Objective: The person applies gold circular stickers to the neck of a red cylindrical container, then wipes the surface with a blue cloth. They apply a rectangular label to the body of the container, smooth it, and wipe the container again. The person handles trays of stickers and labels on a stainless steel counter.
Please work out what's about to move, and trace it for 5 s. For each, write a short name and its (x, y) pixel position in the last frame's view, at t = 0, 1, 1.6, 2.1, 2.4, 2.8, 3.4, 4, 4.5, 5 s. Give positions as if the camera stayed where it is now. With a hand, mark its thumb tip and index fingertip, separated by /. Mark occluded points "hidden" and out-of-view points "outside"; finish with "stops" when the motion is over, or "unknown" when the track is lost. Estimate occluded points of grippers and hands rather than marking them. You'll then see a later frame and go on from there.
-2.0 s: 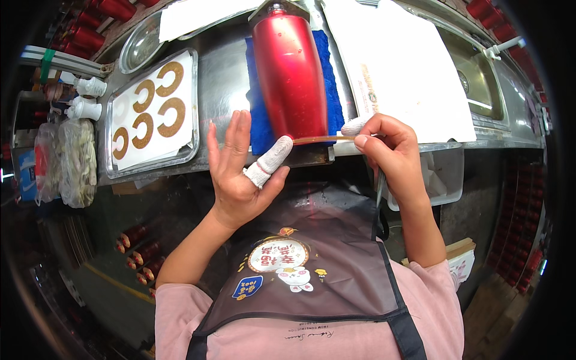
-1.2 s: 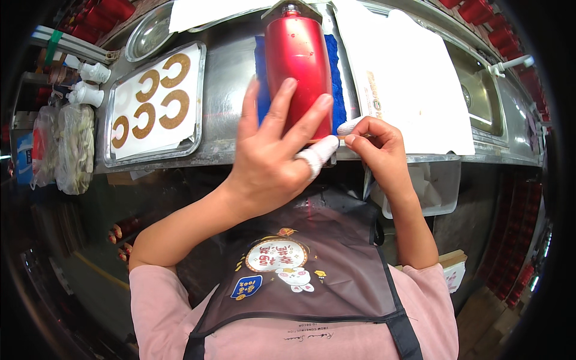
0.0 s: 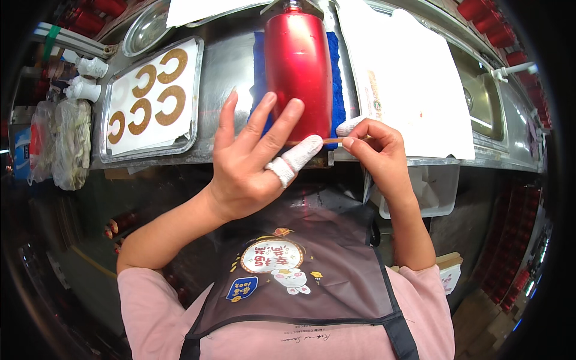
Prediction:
thin gold strip sticker: (328, 141) (316, 143) (309, 143) (312, 143) (314, 143) (303, 143) (308, 145) (313, 143) (309, 142) (309, 147)
dark blue scraper card: (367, 187) (370, 190) (363, 190) (370, 193) (369, 193) (363, 186) (370, 204) (371, 194) (363, 188) (370, 203)
left hand: (290, 155)/(310, 139) (282, 163)/(294, 141) (304, 145)/(302, 100) (275, 162)/(287, 141) (278, 157)/(298, 141) (300, 153)/(320, 138) (276, 165)/(278, 138) (277, 161)/(290, 141) (304, 151)/(324, 136) (282, 166)/(280, 134)
right hand: (345, 141)/(350, 145) (346, 141)/(352, 146) (336, 143)/(341, 145) (347, 146)/(351, 149) (346, 144)/(350, 149) (340, 141)/(343, 145) (343, 153)/(348, 155) (348, 143)/(352, 147) (340, 142)/(342, 145) (342, 154)/(348, 155)

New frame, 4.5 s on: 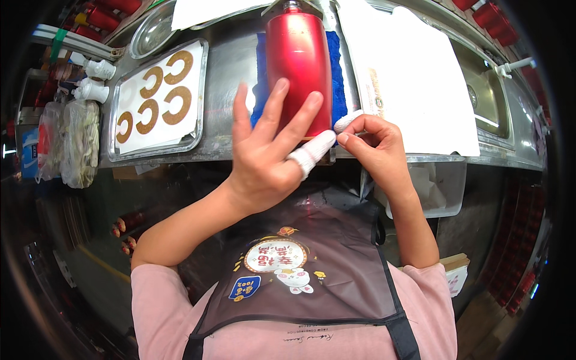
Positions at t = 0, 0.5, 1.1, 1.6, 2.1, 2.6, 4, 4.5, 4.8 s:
dark blue scraper card: (364, 184) (372, 197) (372, 185) (361, 188) (373, 188) (364, 183) (363, 189) (365, 186) (360, 184)
left hand: (304, 146)/(323, 131) (283, 163)/(280, 130) (287, 154)/(305, 139) (300, 145)/(298, 104) (282, 160)/(292, 140) (309, 142)/(326, 120) (288, 160)/(277, 121) (289, 155)/(310, 139) (303, 140)/(305, 101)
right hand: (340, 137)/(343, 140) (342, 148)/(349, 149) (345, 138)/(350, 140) (334, 143)/(340, 145) (347, 141)/(353, 145) (337, 138)/(342, 140) (333, 142)/(337, 144) stops

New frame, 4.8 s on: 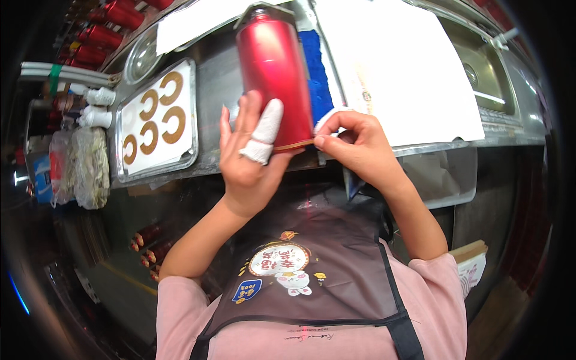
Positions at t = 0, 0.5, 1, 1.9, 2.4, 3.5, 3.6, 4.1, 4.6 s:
dark blue scraper card: (352, 184) (317, 195) (340, 195) (307, 192) hidden (309, 194) (313, 194) (311, 193) (312, 187)
left hand: (289, 146)/(282, 108) (275, 173)/(268, 144) (295, 147)/(296, 114) (278, 174)/(268, 144) unknown
right hand: (318, 141)/(323, 142) (290, 150)/(316, 128) (320, 145)/(320, 126) (283, 147)/(302, 117) (284, 148)/(303, 117) (295, 143)/(303, 117) (301, 140)/(304, 117) (296, 142)/(302, 117) (305, 134)/(298, 118)

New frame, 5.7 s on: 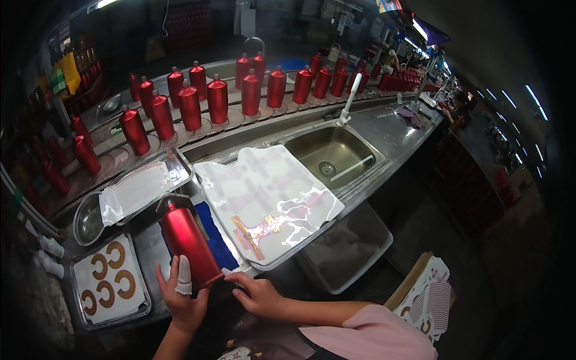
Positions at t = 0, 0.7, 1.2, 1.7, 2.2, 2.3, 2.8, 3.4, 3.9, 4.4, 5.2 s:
clear label with gold print: (261, 231) (261, 231) (261, 231) (261, 231) (261, 231) (261, 231) (271, 220) (276, 202) (261, 187) (284, 178) (277, 178)
dark blue scraper card: hidden hidden (251, 293) (250, 293) (238, 295) (236, 295) (297, 228) (297, 218) (307, 205) (325, 175) (303, 174)
left hand: (203, 286)/(184, 258) (201, 287)/(181, 258) (212, 281)/(183, 257) (221, 282)/(178, 253) (214, 278)/(196, 247) (214, 277)/(198, 246) (219, 281)/(197, 249) (220, 283)/(199, 250) (220, 285)/(199, 253) (219, 289)/(181, 252) (201, 281)/(164, 249)
right hand: (234, 292)/(226, 278) (228, 299)/(213, 287) (239, 292)/(230, 280) (241, 292)/(233, 278) (228, 299)/(212, 292) (229, 290)/(218, 284) (267, 214)/(281, 200) (273, 198)/(271, 187) (281, 196)/(294, 179) (304, 174)/(312, 172) (276, 157)/(281, 160)

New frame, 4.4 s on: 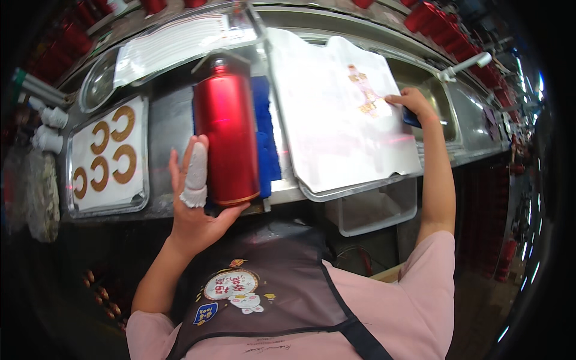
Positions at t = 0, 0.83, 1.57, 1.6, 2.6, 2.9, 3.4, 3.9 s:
clear label with gold print: (365, 91) (375, 91) (222, 117) (224, 122) (224, 141) stops
dark blue scraper card: (410, 117) (410, 107) (303, 187) (297, 198) (287, 205) hidden hidden hidden
left hand: (241, 203)/(206, 143) (224, 195)/(180, 133) (187, 134)/(183, 108) (188, 139)/(183, 112) (198, 155)/(172, 112) (230, 164)/(219, 115) (239, 169)/(227, 116) (237, 169)/(223, 117)
right hand: (389, 101)/(397, 103) (388, 67)/(390, 73) (276, 118)/(276, 128) (272, 128)/(274, 137) (270, 142)/(273, 104) (235, 143)/(228, 102) (242, 158)/(232, 111) (240, 149)/(232, 104)

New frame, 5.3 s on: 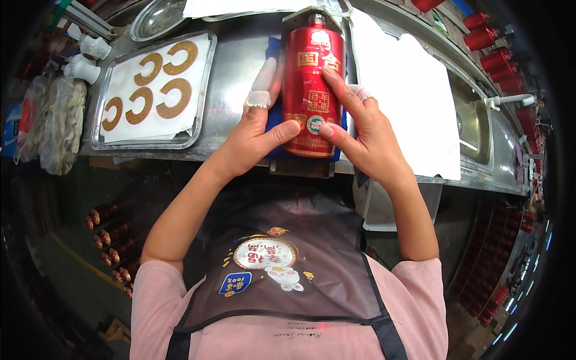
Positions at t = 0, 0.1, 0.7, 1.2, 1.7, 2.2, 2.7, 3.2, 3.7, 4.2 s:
thin gold strip sticker: (310, 153) (309, 154) (313, 156) (316, 156) (307, 157) (312, 155) (307, 155) (307, 155) (305, 155) (295, 157)
clear label with gold print: (318, 92) (318, 92) (320, 91) (318, 81) (316, 94) (315, 94) (316, 94) (331, 99) (382, 64) (459, 109)
dark blue scraper card: hidden hidden hidden hidden hidden hidden hidden (370, 184) (444, 112) (481, 135)
left hand: (300, 124)/(271, 64) (300, 129)/(271, 64) (312, 128)/(285, 55) (321, 126)/(312, 58) (294, 117)/(262, 59) (300, 161)/(275, 83) (302, 158)/(279, 80) (303, 151)/(286, 80) (311, 155)/(281, 78) (299, 154)/(264, 77)
right hand: (319, 131)/(326, 74) (321, 136)/(326, 77) (319, 101)/(320, 48) (317, 93)/(319, 42) (346, 124)/(345, 100) (344, 141)/(353, 108) (354, 136)/(357, 129) (361, 126)/(370, 105) (435, 55)/(417, 26) (479, 112)/(476, 112)

